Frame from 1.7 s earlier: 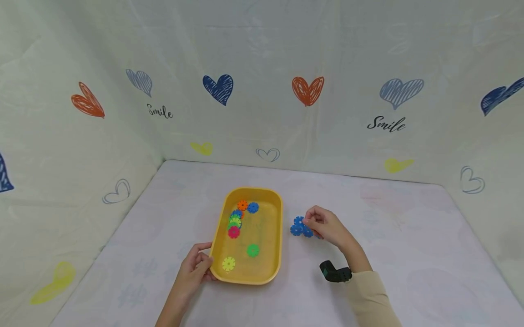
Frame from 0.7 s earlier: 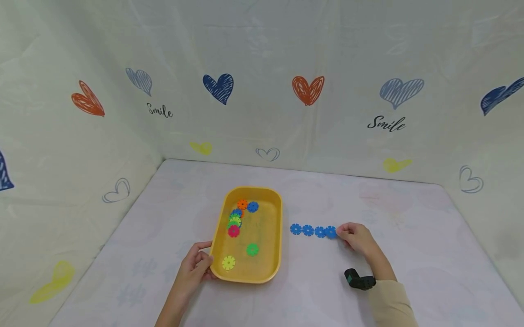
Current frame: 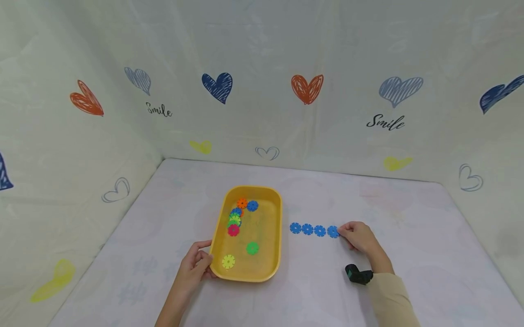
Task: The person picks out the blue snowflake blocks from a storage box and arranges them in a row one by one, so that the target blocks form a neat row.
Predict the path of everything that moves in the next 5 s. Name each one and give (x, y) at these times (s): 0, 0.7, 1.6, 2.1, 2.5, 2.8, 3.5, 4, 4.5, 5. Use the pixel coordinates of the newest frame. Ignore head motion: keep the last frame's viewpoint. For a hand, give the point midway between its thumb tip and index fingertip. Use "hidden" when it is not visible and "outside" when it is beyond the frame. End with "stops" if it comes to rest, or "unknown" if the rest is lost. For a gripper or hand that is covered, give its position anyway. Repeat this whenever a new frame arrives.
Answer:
right hand: (340, 235) (339, 235) (339, 235) (336, 220) (314, 209) (290, 206) (245, 214) (238, 221) (240, 225) (232, 227)

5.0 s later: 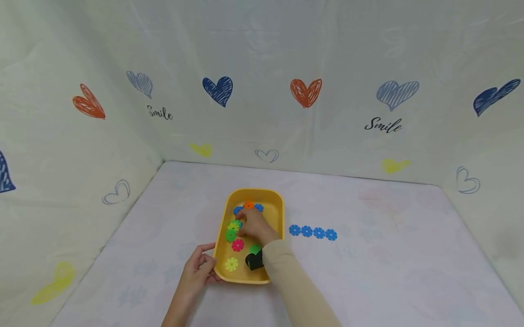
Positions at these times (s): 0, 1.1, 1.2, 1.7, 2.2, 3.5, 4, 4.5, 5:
blue snowflake block: hidden (240, 227) (239, 228) (238, 233) (257, 232) (322, 230) (339, 234) (347, 236) (346, 235)
lime snowflake block: (235, 225) (234, 239) stops
green snowflake block: (231, 235) (232, 249) stops
right hand: (232, 229) (236, 231) (235, 231) (235, 233) (257, 230) (325, 232) (345, 238) (351, 238) (350, 238)

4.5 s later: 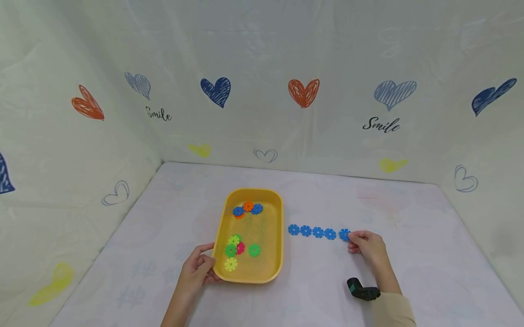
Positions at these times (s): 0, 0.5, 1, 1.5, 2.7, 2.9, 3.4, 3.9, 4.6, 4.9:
right hand: (350, 237) (349, 238) (348, 239) (348, 239) (347, 231) (339, 225) (306, 211) (267, 206) (243, 214) (240, 213)

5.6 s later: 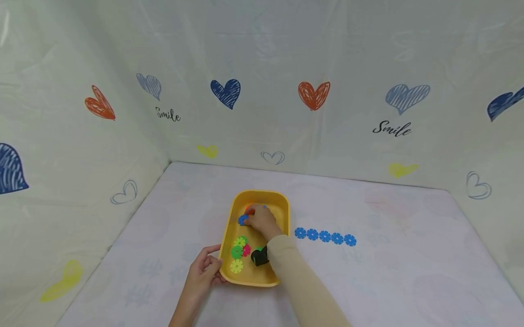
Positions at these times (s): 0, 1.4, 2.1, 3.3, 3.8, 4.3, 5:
blue snowflake block: hidden (254, 223) (279, 222) (331, 236) (355, 240) (369, 243) (366, 242)
right hand: (241, 220) (253, 223) (282, 225) (335, 236) (361, 245) (376, 249) (374, 248)

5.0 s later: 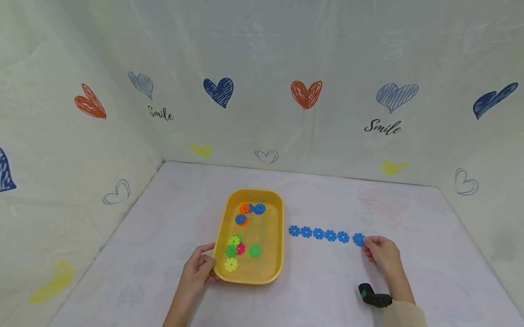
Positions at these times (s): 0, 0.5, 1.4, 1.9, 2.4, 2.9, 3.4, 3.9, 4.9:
right hand: (366, 244) (365, 245) (366, 246) (365, 246) (366, 246) (358, 237) (338, 226) (309, 216) (249, 211)

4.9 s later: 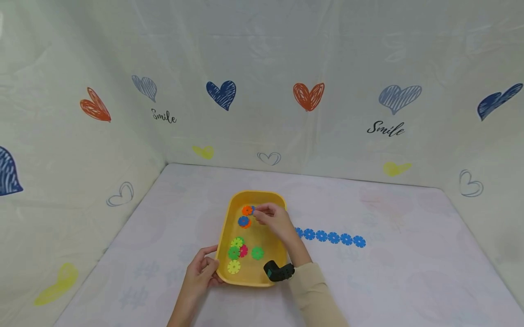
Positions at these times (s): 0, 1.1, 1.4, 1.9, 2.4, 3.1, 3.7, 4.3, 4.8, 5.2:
blue snowflake block: (243, 222) (243, 222) (242, 221) (241, 221) (241, 225) (243, 228) (245, 226) (252, 221) (275, 224) (295, 229)
right hand: (252, 213) (242, 218) (241, 221) (238, 223) (237, 227) (241, 230) (243, 230) (251, 224) (275, 227) (296, 231)

